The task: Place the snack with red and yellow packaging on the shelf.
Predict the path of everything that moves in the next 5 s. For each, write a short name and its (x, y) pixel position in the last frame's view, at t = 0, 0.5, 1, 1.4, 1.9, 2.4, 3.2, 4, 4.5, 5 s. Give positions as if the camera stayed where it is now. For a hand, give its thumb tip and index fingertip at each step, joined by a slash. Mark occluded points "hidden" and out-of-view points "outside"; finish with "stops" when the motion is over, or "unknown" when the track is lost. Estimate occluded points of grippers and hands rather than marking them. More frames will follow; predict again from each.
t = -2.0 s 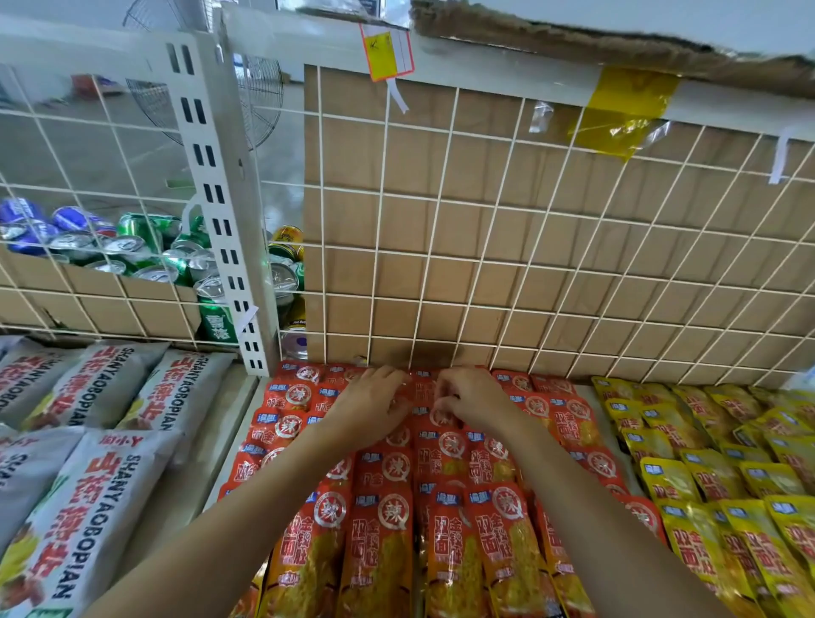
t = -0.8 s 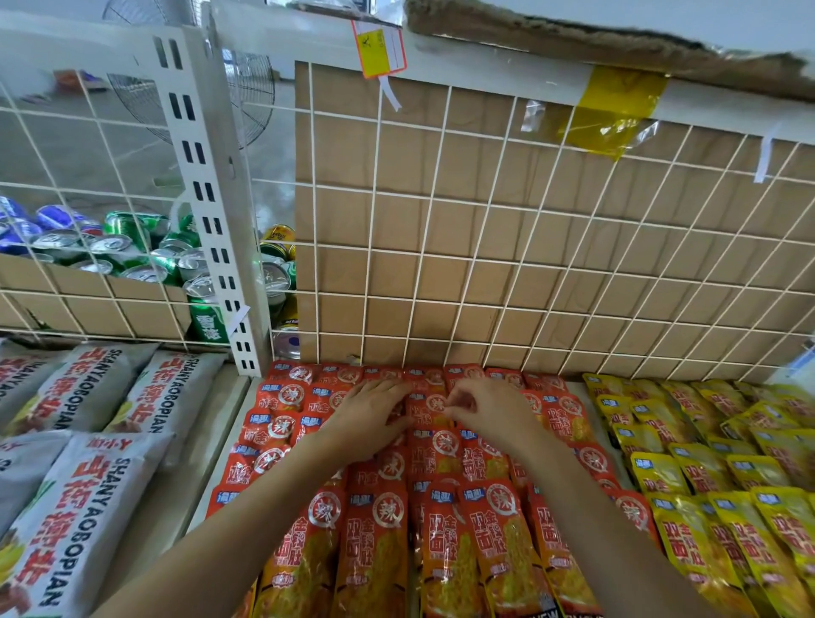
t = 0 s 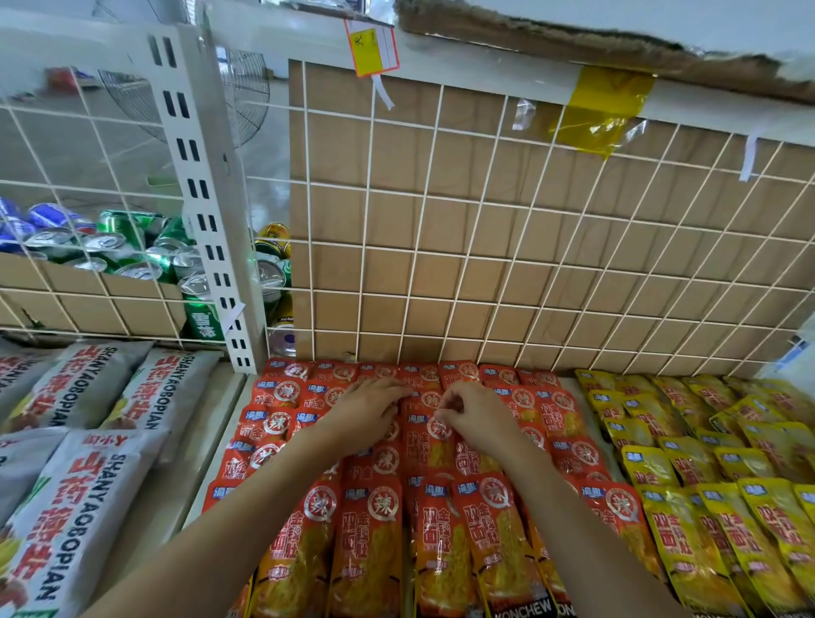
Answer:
left hand: (397, 399)/(415, 380) (409, 409)/(416, 382) (418, 429)/(428, 409) (426, 462)/(422, 443) (427, 456)/(419, 446) (421, 435)/(421, 431) (416, 428)/(425, 427) (382, 445)/(382, 422) (378, 433)/(385, 430) (394, 444)/(397, 413)
right hand: (433, 407)/(438, 406) (428, 407)/(434, 409) (452, 427)/(455, 424) (439, 487)/(441, 456) (441, 477)/(448, 479) (436, 465)/(440, 475) (421, 480)/(426, 475) (447, 477)/(446, 467) (439, 485)/(438, 471) (437, 486)/(438, 470)

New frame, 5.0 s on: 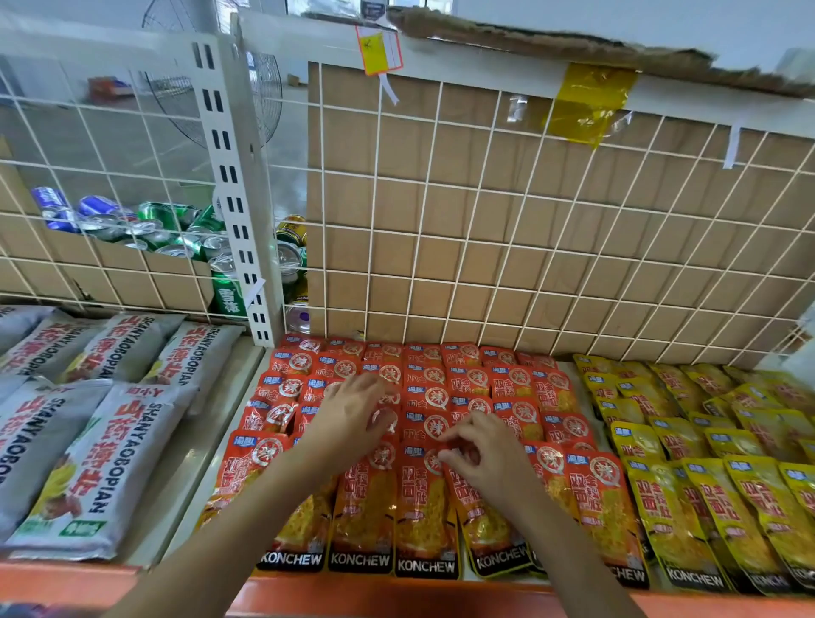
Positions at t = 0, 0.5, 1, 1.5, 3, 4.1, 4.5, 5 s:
left hand: (395, 407)/(399, 382) (434, 462)/(425, 400) (455, 427)/(425, 379) (415, 401)/(394, 366) (457, 370)/(460, 344) (455, 358)/(461, 361) (455, 364)/(461, 363) (454, 365)/(461, 362)
right hand: (432, 445)/(434, 433) (443, 444)/(447, 436) (456, 439)/(453, 418) (427, 429)/(430, 377) (476, 398)/(478, 361) (476, 391)/(486, 392) (479, 383)/(488, 387) (477, 381)/(487, 386)

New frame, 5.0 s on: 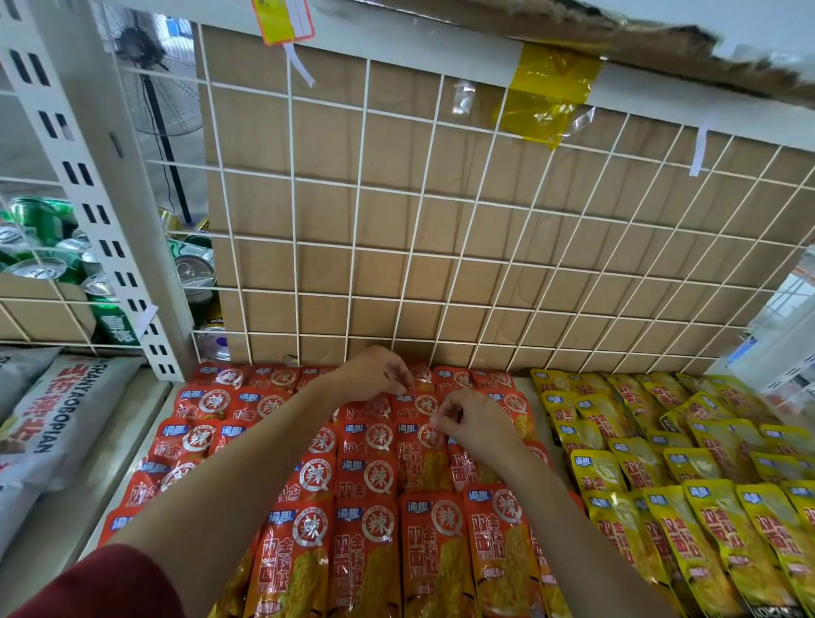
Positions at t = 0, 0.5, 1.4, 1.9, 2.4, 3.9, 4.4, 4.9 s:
red and yellow snack packet: (437, 562) (437, 562) (435, 570) (492, 538) (491, 544) (436, 547) (432, 568) (432, 579)
left hand: (403, 390)/(410, 386) (407, 382)/(412, 377) (422, 458)/(431, 462) (430, 504)/(416, 476) (439, 531)/(426, 479) (437, 425)/(449, 418) (435, 445)/(446, 433) (430, 453)/(445, 440)
right hand: (427, 413)/(438, 418) (440, 413)/(444, 410) (444, 495)/(453, 495) (534, 481)/(533, 489) (533, 483)/(532, 494) (459, 470)/(463, 479) (443, 486)/(448, 493) (439, 490)/(439, 489)

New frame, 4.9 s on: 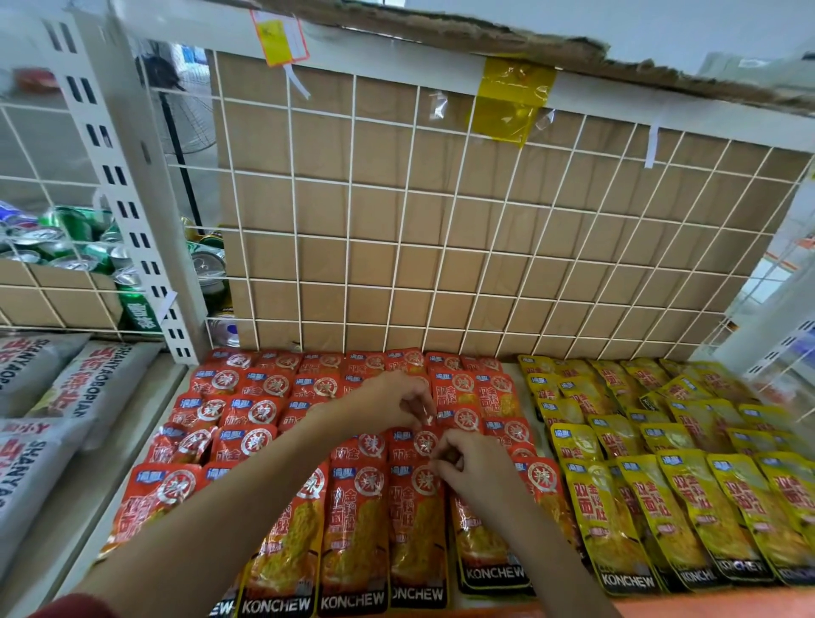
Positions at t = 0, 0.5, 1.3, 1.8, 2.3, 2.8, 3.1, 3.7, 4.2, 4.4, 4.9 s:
left hand: (419, 425)/(433, 414) (413, 423)/(431, 414) (411, 421)/(419, 398) (427, 505)/(415, 422) (434, 519)/(432, 437) (445, 444)/(436, 393) (446, 427)/(442, 388) (446, 421)/(438, 380) (449, 410)/(431, 373) (443, 409)/(434, 371) (441, 409)/(432, 371)
right hand: (425, 455)/(425, 454) (428, 456)/(427, 460) (434, 443)/(432, 439) (434, 471)/(432, 435) (432, 488)/(432, 439) (456, 455)/(454, 416) (460, 452)/(456, 412) (466, 428)/(463, 394) (452, 384)/(448, 361) stops

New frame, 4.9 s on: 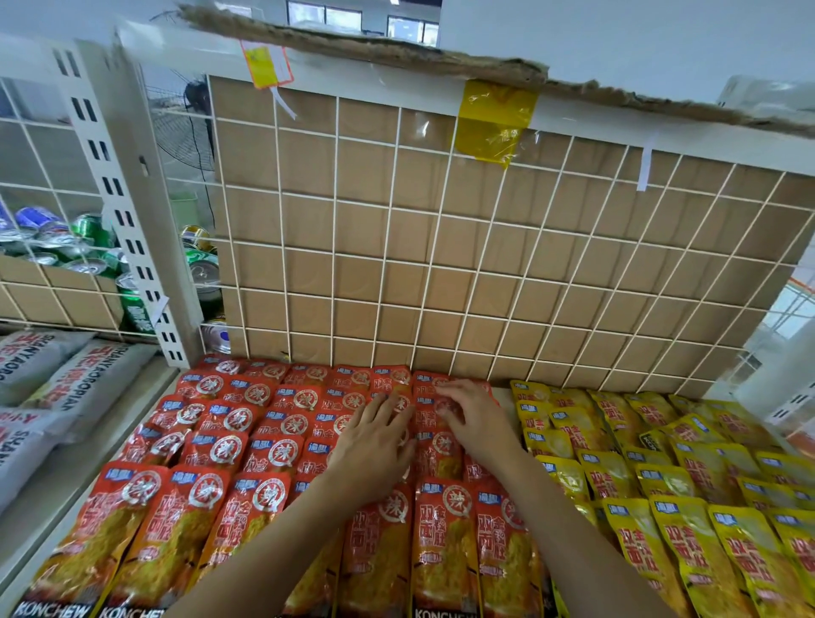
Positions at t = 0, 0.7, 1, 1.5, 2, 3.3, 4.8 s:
red and yellow snack packet: (444, 548) (445, 556) (448, 540) (500, 536) (513, 557) (444, 559) (443, 561)
left hand: (418, 431)/(415, 390) (438, 438)/(443, 411) (435, 434)/(444, 411) (452, 520)/(462, 464) (454, 525)/(460, 480) (442, 441)/(459, 431) (419, 441)/(443, 429)
right hand: (437, 403)/(434, 381) (435, 506)/(443, 461) (449, 468)/(454, 471) (515, 467)/(516, 474) (531, 484)/(531, 492) (439, 475)/(443, 473) (433, 481)/(459, 487)

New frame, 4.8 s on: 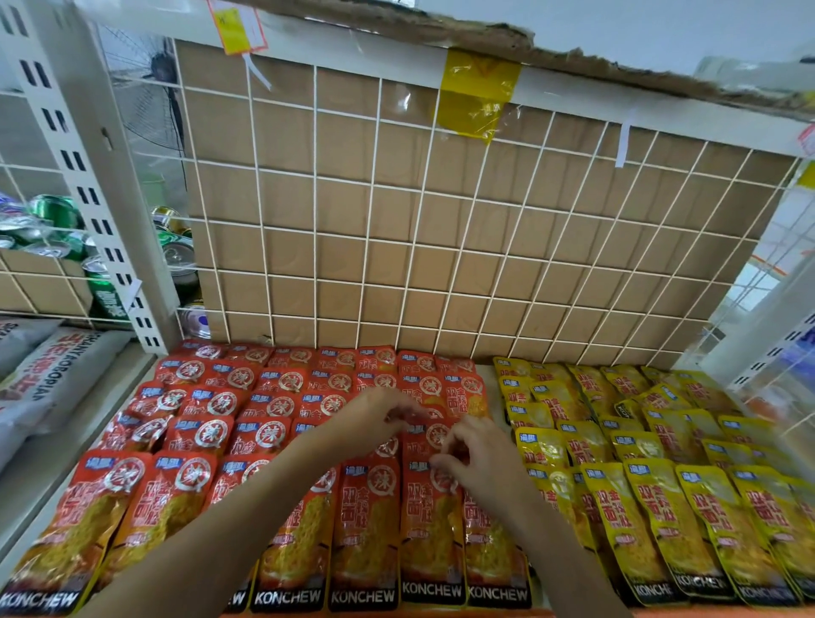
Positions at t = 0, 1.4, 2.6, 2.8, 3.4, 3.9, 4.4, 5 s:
left hand: (405, 418)/(429, 405) (433, 466)/(428, 403) (422, 460)/(433, 415) (417, 428)/(421, 406) (409, 419)/(423, 416) (409, 418)/(424, 413) (413, 417)/(426, 412) (454, 415)/(460, 405)
right hand: (421, 454)/(446, 459) (431, 403)/(438, 396) (435, 390)/(440, 394) (434, 391)/(441, 394) (434, 390)/(440, 393) (427, 453)/(436, 450) (439, 443)/(447, 444) (505, 438)/(504, 436)

